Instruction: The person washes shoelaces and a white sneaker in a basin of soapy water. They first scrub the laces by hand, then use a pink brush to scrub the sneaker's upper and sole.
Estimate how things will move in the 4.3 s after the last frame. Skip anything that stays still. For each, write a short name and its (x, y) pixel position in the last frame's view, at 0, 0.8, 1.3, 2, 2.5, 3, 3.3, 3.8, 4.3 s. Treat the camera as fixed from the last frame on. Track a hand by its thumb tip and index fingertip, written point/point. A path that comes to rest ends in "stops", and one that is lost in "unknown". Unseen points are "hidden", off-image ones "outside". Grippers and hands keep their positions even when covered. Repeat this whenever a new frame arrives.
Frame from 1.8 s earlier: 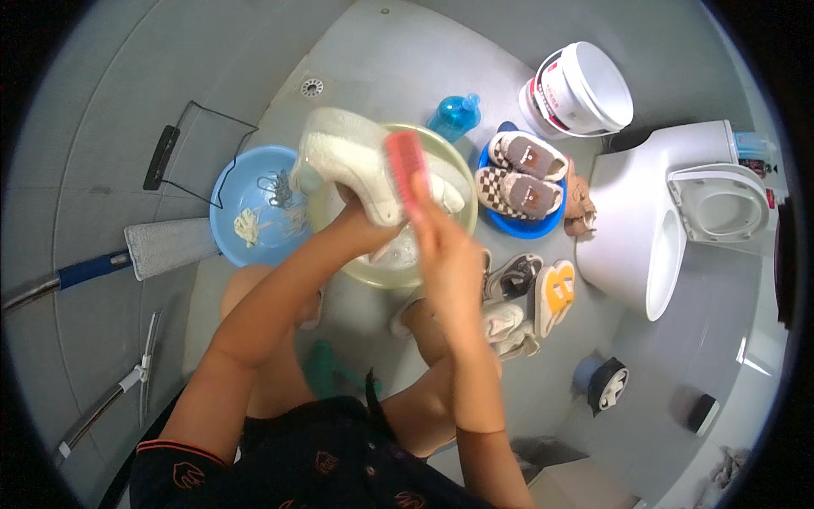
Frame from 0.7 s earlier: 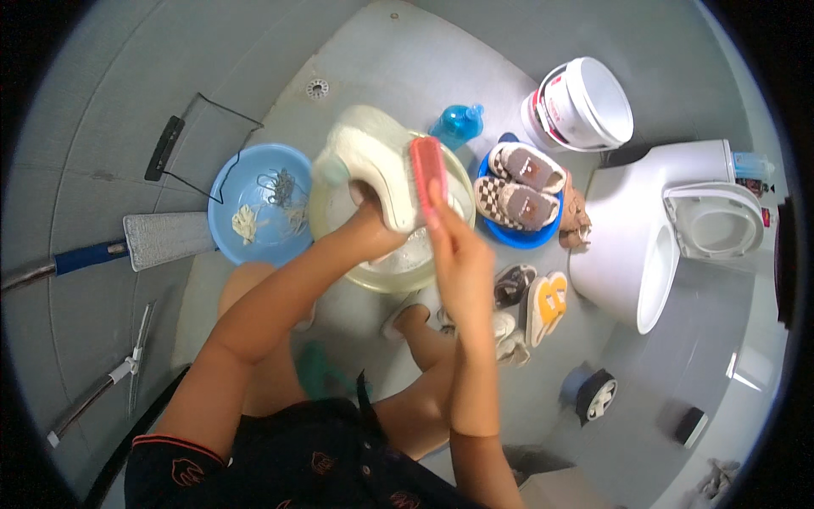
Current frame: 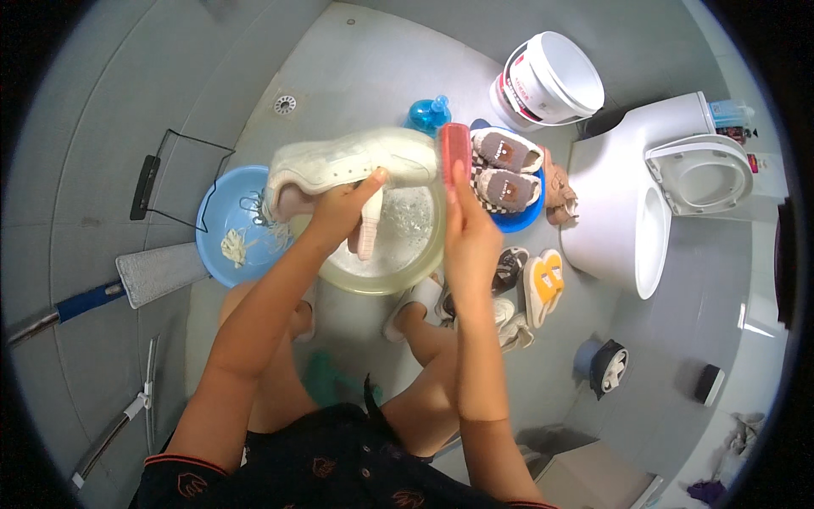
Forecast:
white sneaker: (354, 163) (345, 159) (350, 171) (368, 165) (367, 167) (365, 158) (370, 171) (374, 192) (369, 185)
pink scrub brush: (455, 158) (436, 135) (431, 136) (416, 178) (408, 188) (405, 175) (402, 156) (390, 161) (412, 173)
left hand: (379, 173)/(385, 185) (364, 146)/(382, 165) (396, 166)/(399, 163) (354, 140)/(380, 144) (349, 139)/(377, 142) (350, 135)/(379, 135) (358, 140)/(386, 140) (367, 156)/(389, 155) (361, 147)/(391, 152)
right hand: (444, 199)/(454, 166) (440, 176)/(443, 145) (446, 168)/(443, 139) (420, 218)/(422, 185) (406, 217)/(410, 183) (404, 213)/(408, 177) (406, 199)/(405, 161) (400, 208)/(396, 167) (405, 220)/(415, 179)

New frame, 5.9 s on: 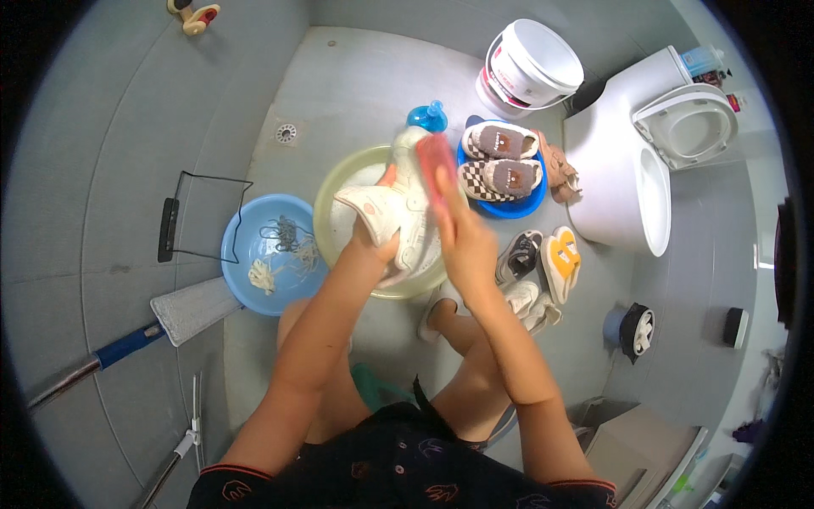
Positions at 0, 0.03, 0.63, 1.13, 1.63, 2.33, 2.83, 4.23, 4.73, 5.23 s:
white sneaker: (398, 204) (402, 204) (395, 192) (401, 202) (396, 195) (401, 193) (378, 185) (365, 185) (386, 204) (379, 181)
pink scrub brush: (438, 171) (442, 163) (432, 210) (449, 157) (454, 215) (457, 198) (478, 150) (454, 178) (446, 176) (501, 198)
left hand: (388, 166)/(417, 161) (389, 166)/(417, 160) (382, 169)/(407, 160) (391, 173)/(418, 164) (377, 166)/(407, 156) (390, 166)/(422, 161) (413, 175)/(416, 162) (407, 181)/(404, 167) (445, 219)/(437, 198) (395, 170)/(401, 163)
right hand: (433, 223)/(439, 186) (435, 215)/(443, 176) (432, 245)/(438, 209) (443, 203)/(456, 164) (447, 243)/(457, 212) (448, 229)/(460, 196) (475, 192)/(481, 154) (476, 216)/(463, 181) (464, 207)/(455, 175) (507, 242)/(504, 207)

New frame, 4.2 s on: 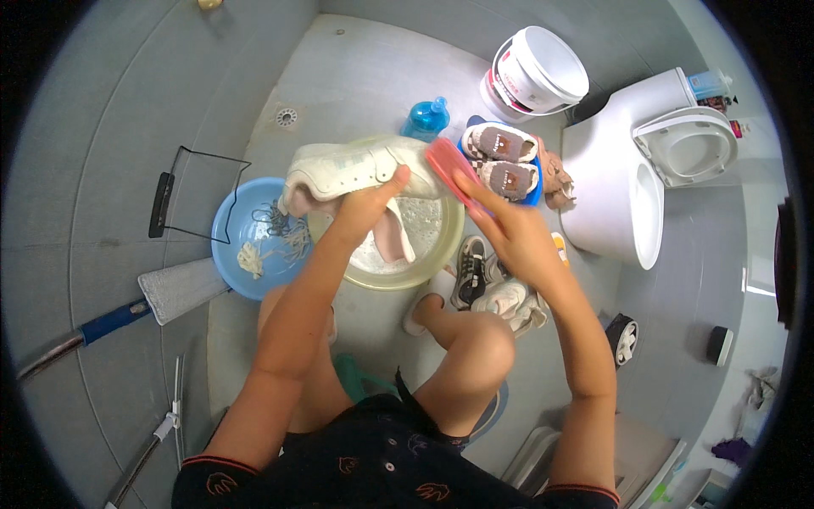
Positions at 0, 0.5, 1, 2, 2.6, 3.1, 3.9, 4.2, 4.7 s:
white sneaker: (361, 173) (381, 193) (376, 170) (381, 183) (402, 185) (407, 184) (396, 190) (406, 187) (365, 206)
pink scrub brush: (453, 171) (444, 169) (497, 194) (462, 173) (475, 175) (468, 143) (447, 183) (460, 199) (451, 170)
left hand: (404, 171)/(401, 157) (439, 211)/(432, 190) (393, 159)/(399, 153) (393, 165)/(406, 166) (401, 167)/(425, 174) (373, 147)/(434, 155) (352, 149)/(420, 159) (380, 147)/(441, 159) (431, 233)/(424, 200)
right hand: (472, 209)/(461, 174) (460, 200)/(453, 168) (501, 238)/(500, 203) (478, 216)/(470, 181) (471, 212)/(480, 178) (461, 186)/(474, 145) (449, 222)/(453, 187) (460, 236)/(468, 203) (459, 214)/(460, 172)

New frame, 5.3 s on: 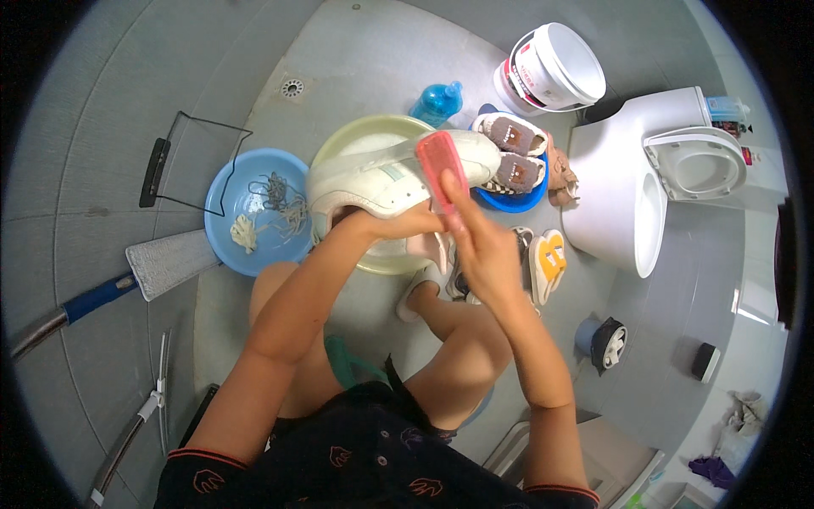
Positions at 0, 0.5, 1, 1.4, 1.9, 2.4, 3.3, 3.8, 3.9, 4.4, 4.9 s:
white sneaker: (392, 177) (376, 190) (387, 197) (392, 209) (405, 204) (413, 201) (418, 181) (406, 163) (400, 157) (418, 194) (418, 205)
pink scrub brush: (443, 171) (449, 180) (474, 167) (442, 186) (444, 205) (448, 182) (480, 212) (493, 222) (499, 229) (425, 147) (402, 141)
left hand: (457, 227)/(460, 192) (433, 211)/(423, 179) (437, 217)/(430, 180) (442, 226)/(438, 197) (436, 258)/(446, 251) (449, 243)/(459, 231) (446, 229)/(459, 217) (428, 217)/(445, 202) (428, 209)/(444, 194) (443, 232)/(460, 217) (452, 237)/(467, 222)
right hand: (462, 209)/(465, 169) (463, 221)/(462, 185) (477, 206)/(476, 170) (456, 223)/(452, 189) (470, 243)/(456, 208) (470, 221)/(459, 185) (497, 245)/(489, 210) (514, 262)/(503, 223) (519, 272)/(510, 234) (452, 192)/(436, 153) (435, 187)/(418, 148)

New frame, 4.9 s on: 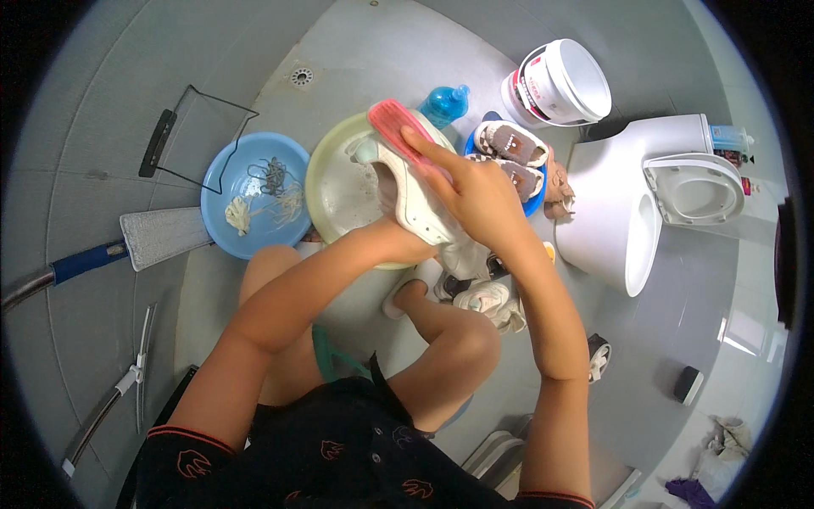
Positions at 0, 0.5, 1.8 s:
white sneaker: (413, 200) (408, 186) (419, 170)
pink scrub brush: (404, 134) (416, 141) (522, 144)
left hand: (444, 234)/(461, 220) (435, 217)/(449, 202) (431, 213)/(449, 189)
right hand: (433, 181)/(420, 142) (436, 186)/(430, 148) (526, 185)/(530, 150)

